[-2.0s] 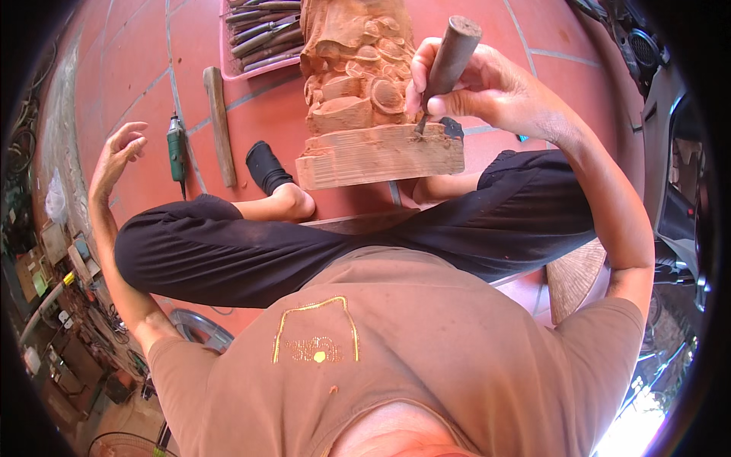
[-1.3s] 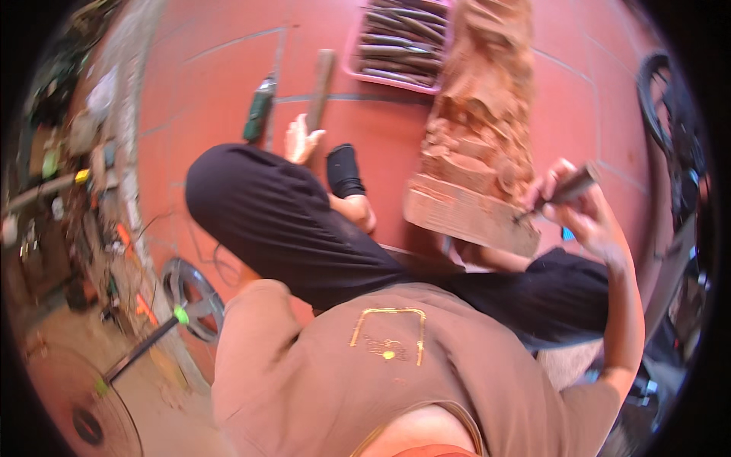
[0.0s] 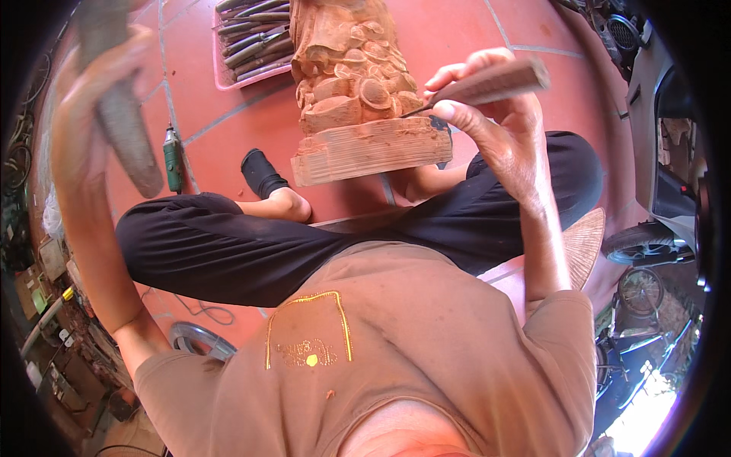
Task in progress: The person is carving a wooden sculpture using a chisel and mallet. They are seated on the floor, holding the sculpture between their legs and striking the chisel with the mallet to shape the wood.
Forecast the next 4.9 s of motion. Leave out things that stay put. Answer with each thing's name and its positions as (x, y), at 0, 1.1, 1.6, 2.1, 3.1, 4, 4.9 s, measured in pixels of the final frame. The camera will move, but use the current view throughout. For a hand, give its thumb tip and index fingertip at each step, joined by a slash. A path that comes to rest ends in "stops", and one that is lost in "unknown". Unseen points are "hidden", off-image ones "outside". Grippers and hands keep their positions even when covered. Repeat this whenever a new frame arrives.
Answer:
wooden-handled chisel: (480, 88) (466, 105) (457, 106) (436, 115) (435, 112) (468, 106) (457, 99)
flat wooden mallet stick: (114, 86) (262, 55) (303, 50) (368, 90) (374, 78) (355, 46) (386, 50)
left hand: (130, 47)/(137, 23) (287, 100)/(273, 15) (297, 118)/(281, 5) (332, 174)/(354, 27) (333, 154)/(369, 21) (370, 132)/outside (379, 127)/(430, 5)
right hand: (437, 107)/(459, 73) (427, 122)/(440, 98) (417, 125)/(427, 98) (406, 127)/(416, 107) (407, 120)/(411, 107) (430, 126)/(433, 103) (420, 120)/(425, 102)

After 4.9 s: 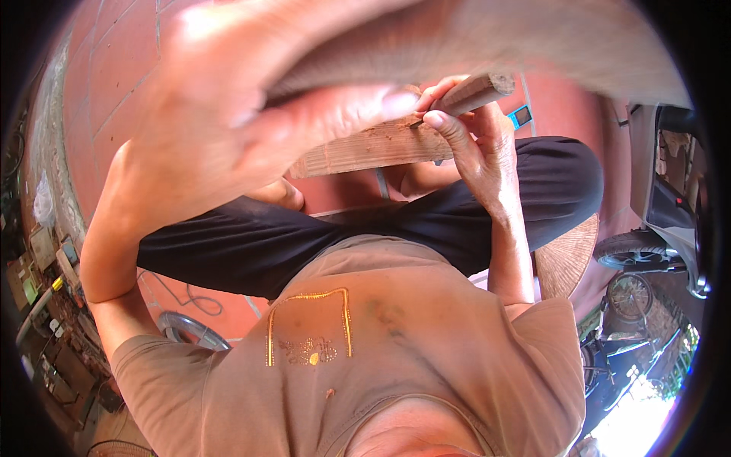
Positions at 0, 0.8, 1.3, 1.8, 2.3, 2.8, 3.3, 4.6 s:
wooden-handled chisel: (466, 97) (484, 94) (468, 96) (464, 97) (495, 92) (489, 96) (480, 99) (470, 93)
flat wooden mallet stick: (400, 40) (314, 7) (374, 29) (377, 29) (335, 13) (381, 20) (416, 39) (362, 12)
left hand: (392, 120)/outside (357, 103)/outside (379, 115)/outside (378, 119)/(452, 1) (365, 93)/outside (389, 111)/outside (399, 125)/outside (382, 69)/outside
right hand: (427, 115)/(433, 97) (443, 104)/(453, 87) (429, 114)/(435, 94) (424, 114)/(432, 95) (455, 99)/(462, 84) (451, 108)/(456, 87) (442, 113)/(448, 93) (437, 110)/(439, 92)

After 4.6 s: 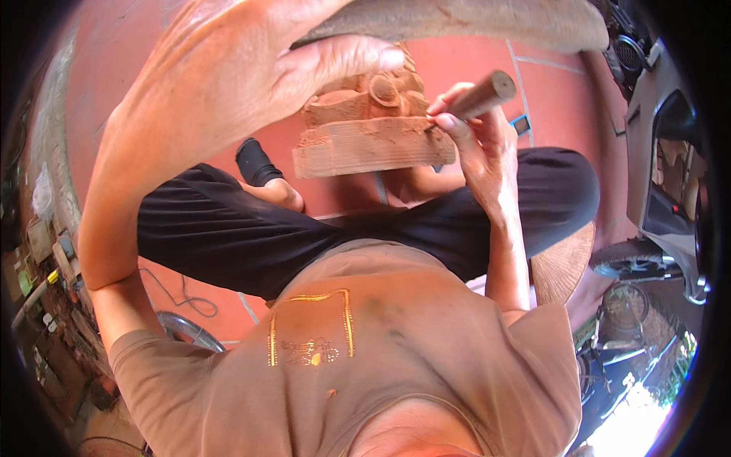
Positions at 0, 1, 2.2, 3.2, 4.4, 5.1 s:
wooden-handled chisel: (474, 101) (494, 103) (476, 99) (474, 100) (460, 112) (494, 94)
flat wooden mallet stick: (383, 17) outside outside (407, 3) (436, 69) (371, 5)
right hand: (442, 116)/(444, 99) (468, 108)/(469, 92) (442, 112)/(447, 97) (440, 115)/(443, 100) (432, 115)/(440, 100) (461, 98)/(466, 82)

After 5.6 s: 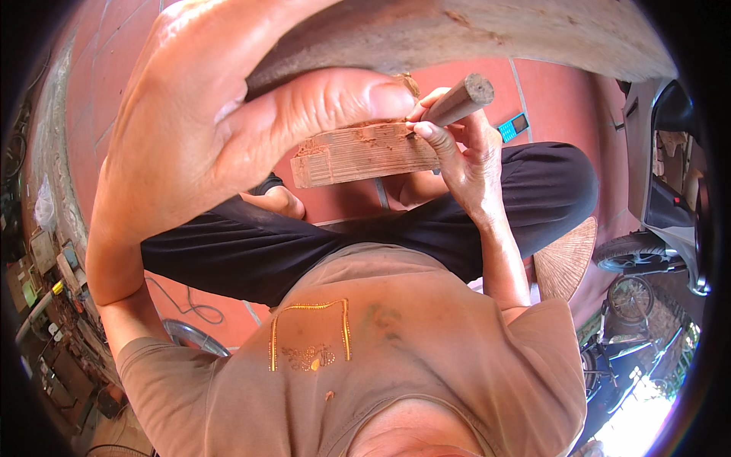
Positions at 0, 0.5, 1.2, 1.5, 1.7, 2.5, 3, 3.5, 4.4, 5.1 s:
wooden-handled chisel: (453, 104) (456, 106) (476, 93) (466, 101) (456, 104) (452, 130) (458, 130) (464, 129) (420, 101) (410, 78)
flat wooden mallet stick: (371, 37) (403, 55) (331, 20) (337, 28) (351, 33) (410, 89) (380, 129) (356, 53) (169, 70) (166, 72)
left hand: (446, 119)/outside (367, 123)/outside (344, 73)/outside (353, 85)/outside (352, 93)/outside (370, 140)/(423, 44) (406, 162)/(486, 78) (349, 100)/outside (232, 46)/outside (219, 61)/outside
right hand: (417, 123)/(423, 102) (415, 126)/(426, 105) (443, 103)/(455, 82) (428, 117)/(437, 91) (417, 124)/(427, 95) (410, 144)/(423, 123) (435, 160)/(433, 144) (430, 132)/(442, 116) (382, 122)/(400, 90) (374, 92)/(396, 61)

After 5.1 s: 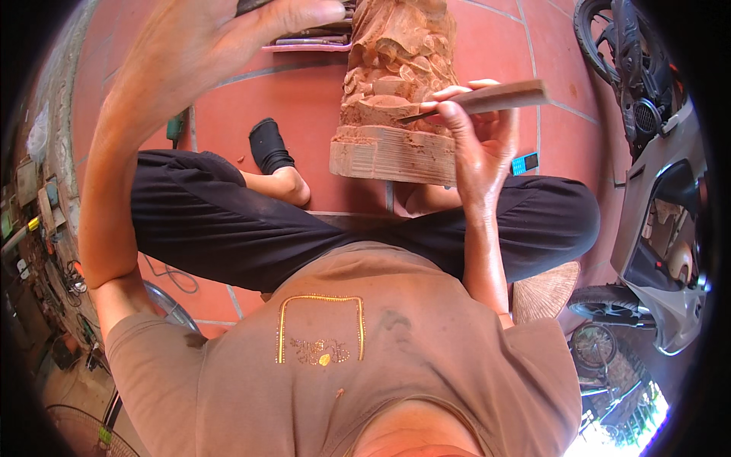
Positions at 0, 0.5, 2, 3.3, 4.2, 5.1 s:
wooden-handled chisel: (477, 102) (480, 99) (489, 99) (475, 96) (492, 93) (488, 89)
flat wooden mallet stick: (257, 5) (268, 5) (291, 2) (309, 2) outside outside
left hand: (328, 17)/outside (329, 24)/outside (332, 35)/outside (331, 40)/outside (324, 27)/outside outside
right hand: (441, 104)/(469, 82) (441, 98)/(473, 82) (456, 94)/(485, 79) (453, 89)/(471, 77) (461, 87)/(485, 75) (455, 88)/(478, 75)

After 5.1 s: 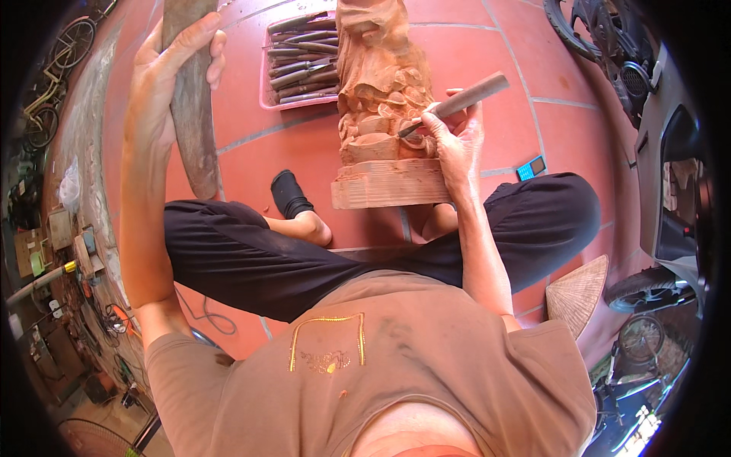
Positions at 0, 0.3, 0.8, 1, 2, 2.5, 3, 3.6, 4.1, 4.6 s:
wooden-handled chisel: (457, 103) (467, 98) (464, 101) (469, 103) outside outside outside outside outside outside
flat wooden mallet stick: (191, 74) (192, 61) (192, 29) (210, 25) (185, 48) (218, 20) (243, 28) (251, 40) (247, 44) (245, 49)
left hand: (214, 22)/(215, 21) outside outside outside outside (256, 2)/outside (282, 1)/outside (295, 4)/outside outside outside
right hand: (427, 110)/(446, 93) (436, 101)/(457, 89) (434, 97)/(452, 89) (446, 97)/(462, 92) (359, 3)/outside (343, 20)/outside (353, 15)/outside (348, 18)/(353, 3) (356, 15)/(357, 2) (360, 16)/(364, 2)

